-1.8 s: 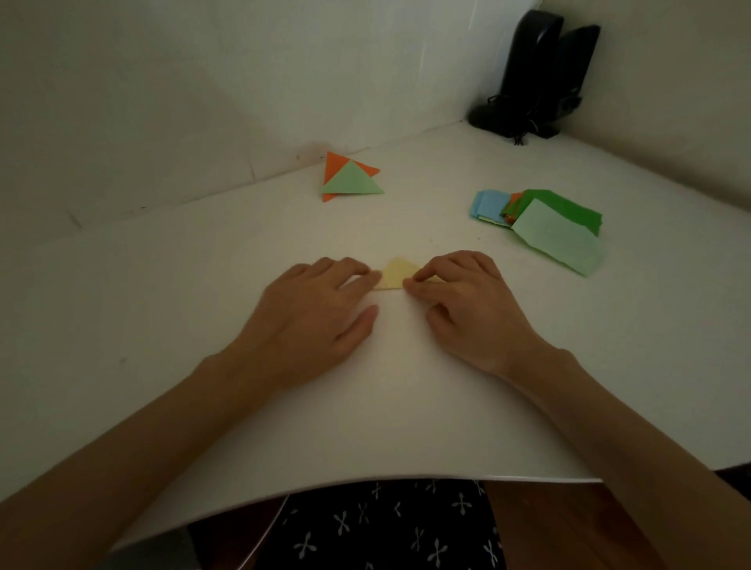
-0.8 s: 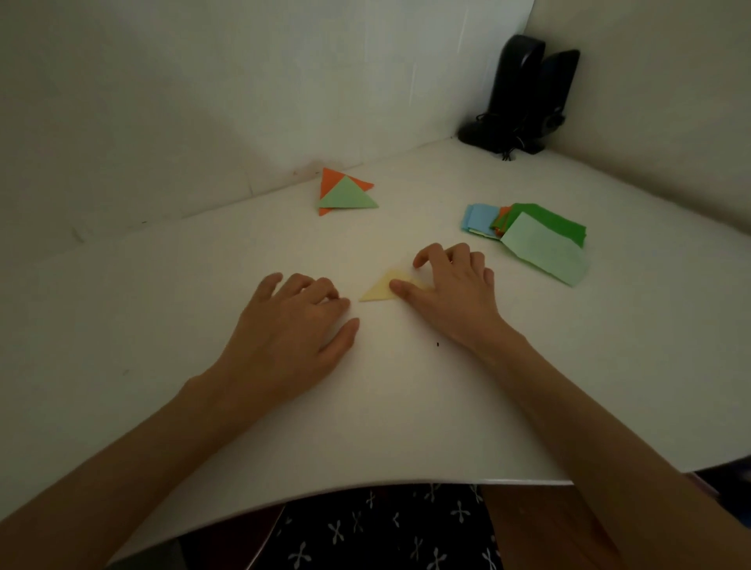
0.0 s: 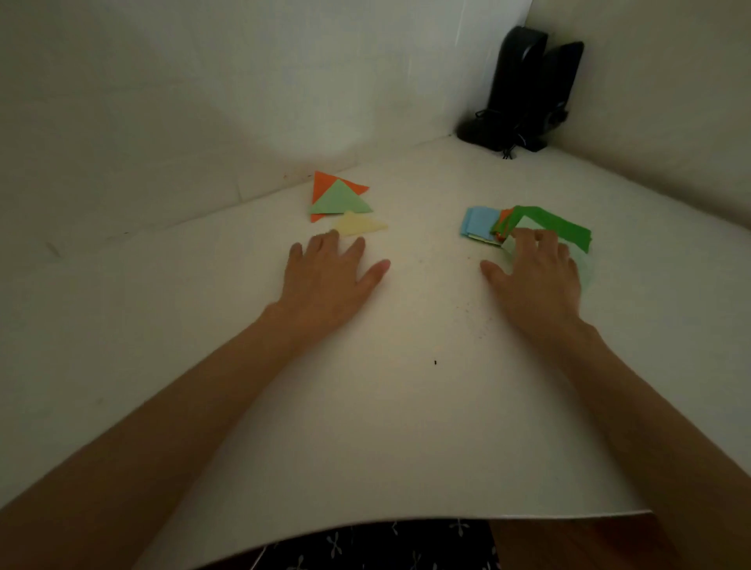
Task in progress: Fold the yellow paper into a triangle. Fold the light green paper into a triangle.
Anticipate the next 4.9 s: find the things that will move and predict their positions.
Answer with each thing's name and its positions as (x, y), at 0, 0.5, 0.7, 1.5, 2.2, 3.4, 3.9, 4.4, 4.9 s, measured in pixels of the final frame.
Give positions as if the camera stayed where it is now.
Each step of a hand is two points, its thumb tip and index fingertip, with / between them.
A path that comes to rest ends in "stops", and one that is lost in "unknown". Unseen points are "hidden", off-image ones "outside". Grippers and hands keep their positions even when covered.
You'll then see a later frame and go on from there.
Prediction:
yellow paper: (357, 224) (342, 202) stops
light green paper: (552, 241) (510, 252) (491, 258) (395, 284) (403, 287) (412, 289) (414, 296) (399, 239) (403, 252)
left hand: (383, 264)/(359, 238) (376, 229)/(374, 237) (378, 256)/(399, 281) (385, 292)/(386, 264) (367, 275)/(374, 261) (361, 274)/(366, 262) (356, 256)/(356, 258) (361, 253)/(362, 270) (366, 263)/(364, 271)
right hand: (489, 258)/(517, 232) (483, 226)/(481, 233) (399, 268)/(395, 264) (403, 265)/(417, 243) (404, 274)/(426, 244) (411, 266)/(431, 256) (410, 276)/(428, 264) (384, 270)/(385, 294) (424, 256)/(433, 276)

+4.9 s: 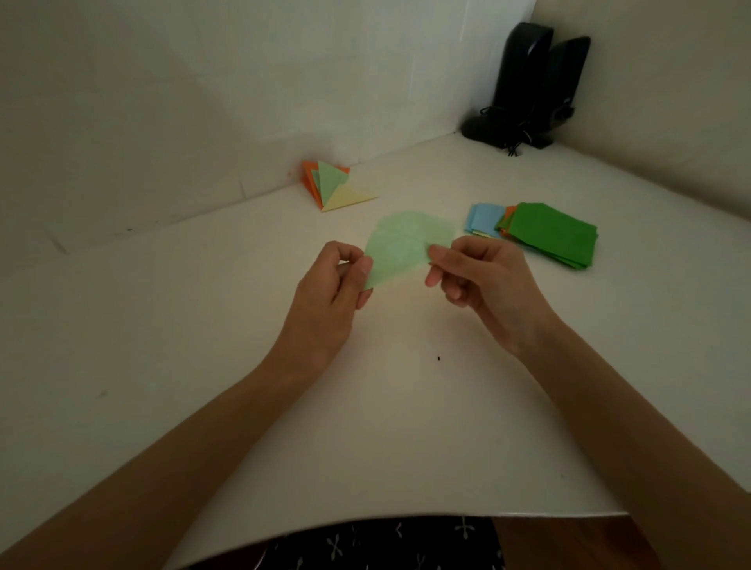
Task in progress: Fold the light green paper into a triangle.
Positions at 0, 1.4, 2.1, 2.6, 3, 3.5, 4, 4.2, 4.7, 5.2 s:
light green paper: (406, 244) (401, 292) (389, 281) (393, 281) stops
left hand: (369, 257)/(367, 265) (379, 277)/(382, 297) (362, 287)/(364, 274) (349, 312)/(381, 323) (350, 311)/(383, 309) (345, 314)/(391, 313) (349, 321)/(382, 325) (353, 320)/(385, 325) (365, 312)/(378, 306) (381, 307)/(379, 315)
right hand: (428, 250)/(437, 271) (421, 270)/(422, 274) (402, 301)/(391, 301) (403, 304)/(400, 308) (398, 299)/(412, 309) (401, 298)/(413, 304) (394, 299)/(417, 283) (405, 300)/(413, 283) (405, 325)/(397, 291) (398, 320)/(388, 292)

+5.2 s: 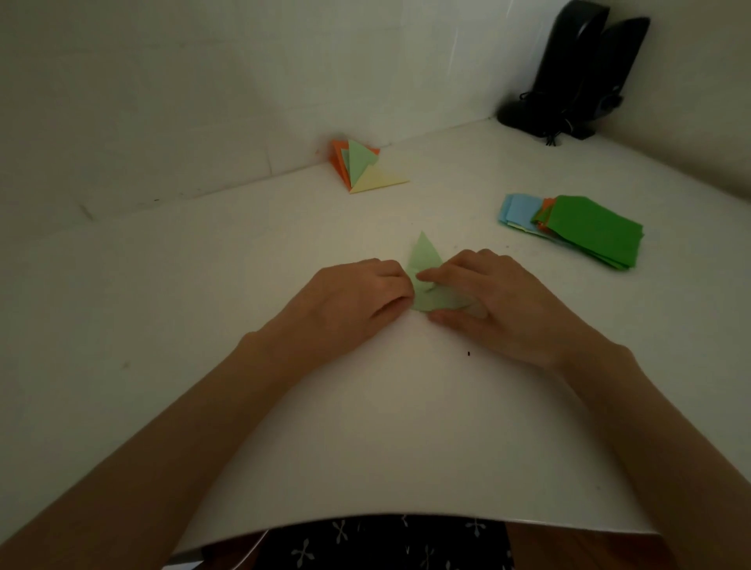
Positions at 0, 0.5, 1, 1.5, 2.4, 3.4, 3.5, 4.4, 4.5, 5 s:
light green paper: (427, 273) (430, 268) (429, 271) (426, 267) (417, 277) (426, 267) (433, 278) (414, 221) (419, 230) (425, 240)
left hand: (411, 296)/(406, 304) (416, 290)/(405, 294) (402, 281)/(384, 288) (388, 288)/(413, 281) (394, 291)/(401, 287) (390, 268)/(399, 261) (389, 265)/(403, 258) (393, 245)/(377, 223) (391, 243)/(364, 216) (402, 256)/(391, 249)
right hand: (428, 311)/(417, 281) (426, 300)/(424, 291) (418, 277)/(460, 287) (425, 270)/(450, 269) (427, 270)/(430, 297) (443, 270)/(447, 265) (459, 255)/(470, 247) (447, 260)/(453, 205) (433, 268)/(440, 211) (440, 249)/(429, 235)

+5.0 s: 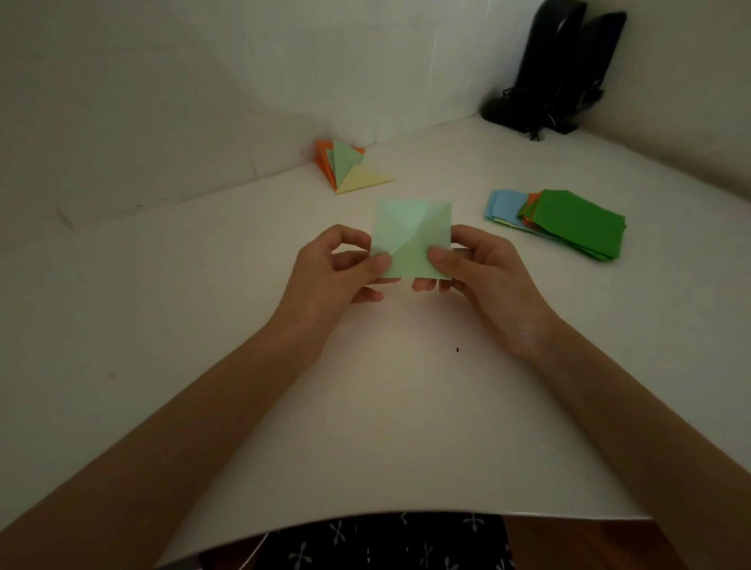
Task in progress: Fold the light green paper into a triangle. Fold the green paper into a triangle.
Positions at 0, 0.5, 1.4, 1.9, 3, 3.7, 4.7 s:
light green paper: (411, 239) (409, 236) (411, 273) (418, 275) (419, 277) (402, 232) (368, 174)
green paper: (578, 222) (578, 222) (578, 222) (578, 222) (578, 222) (578, 222) (436, 217)
left hand: (388, 254)/(377, 248) (379, 251)/(391, 243) (390, 281)/(393, 269) (388, 304)/(388, 311) (385, 323)/(389, 304) (411, 277)/(383, 256) (407, 217)/(426, 247)
right hand: (426, 246)/(415, 233) (430, 242)/(416, 242) (421, 268)/(428, 258) (435, 271)/(431, 241) (465, 270)/(438, 242) (483, 234)/(514, 199) (468, 233)/(460, 227)

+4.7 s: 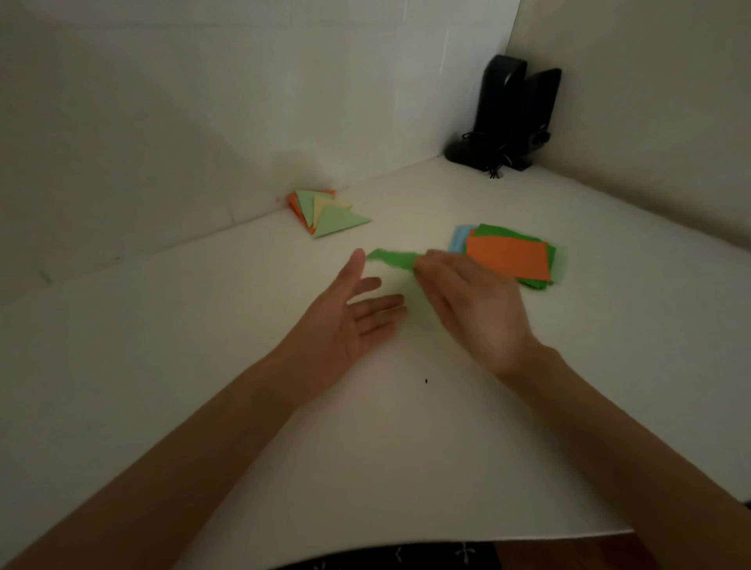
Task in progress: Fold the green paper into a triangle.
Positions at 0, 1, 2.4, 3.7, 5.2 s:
green paper: (399, 260) (408, 301) (412, 260) (363, 272) (392, 249)
left hand: (372, 261)/(393, 286) (384, 293)/(398, 278) (384, 292)/(378, 289) (356, 283)/(366, 277) (374, 300)/(385, 279)
right hand: (430, 272)/(422, 267) (402, 282)/(417, 255) (394, 292)/(398, 300) (415, 306)/(409, 252) (401, 289)/(400, 290)

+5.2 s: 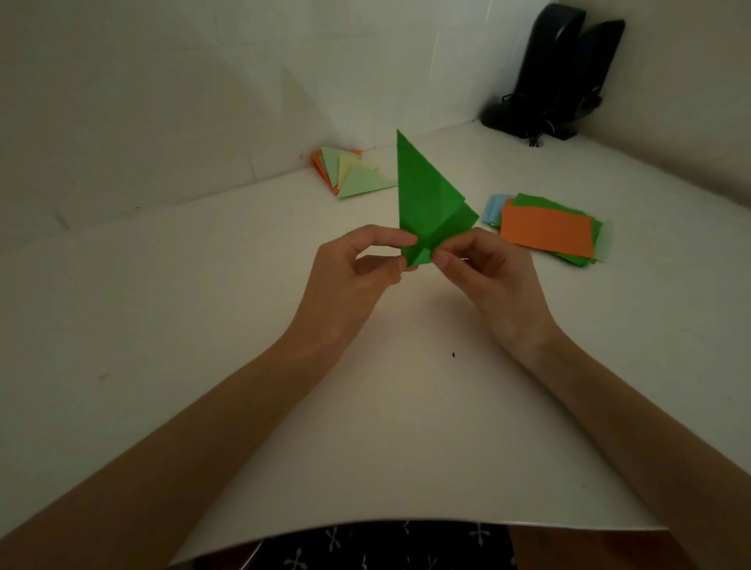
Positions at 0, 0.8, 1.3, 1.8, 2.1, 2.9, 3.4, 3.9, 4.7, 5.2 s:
green paper: (428, 206) (421, 214) (422, 224) (426, 237) (444, 223) (440, 229) (423, 273) (413, 268) (407, 278) (409, 288)
left hand: (402, 264)/(416, 240) (415, 273)/(416, 250) (416, 275)/(414, 256) (382, 259)/(399, 251) (400, 258)/(409, 242) (400, 266)/(400, 246) (388, 278)/(394, 273) (396, 298)/(387, 299) (378, 293)/(374, 266) (378, 292)/(379, 297)
right hand: (432, 254)/(432, 254) (429, 259)/(445, 255) (415, 270)/(438, 253) (455, 288)/(431, 235) (438, 263)/(438, 243) (441, 249)/(465, 212) (447, 267)/(443, 233) (443, 306)/(400, 290) (430, 275)/(416, 261) (419, 300)/(411, 275)

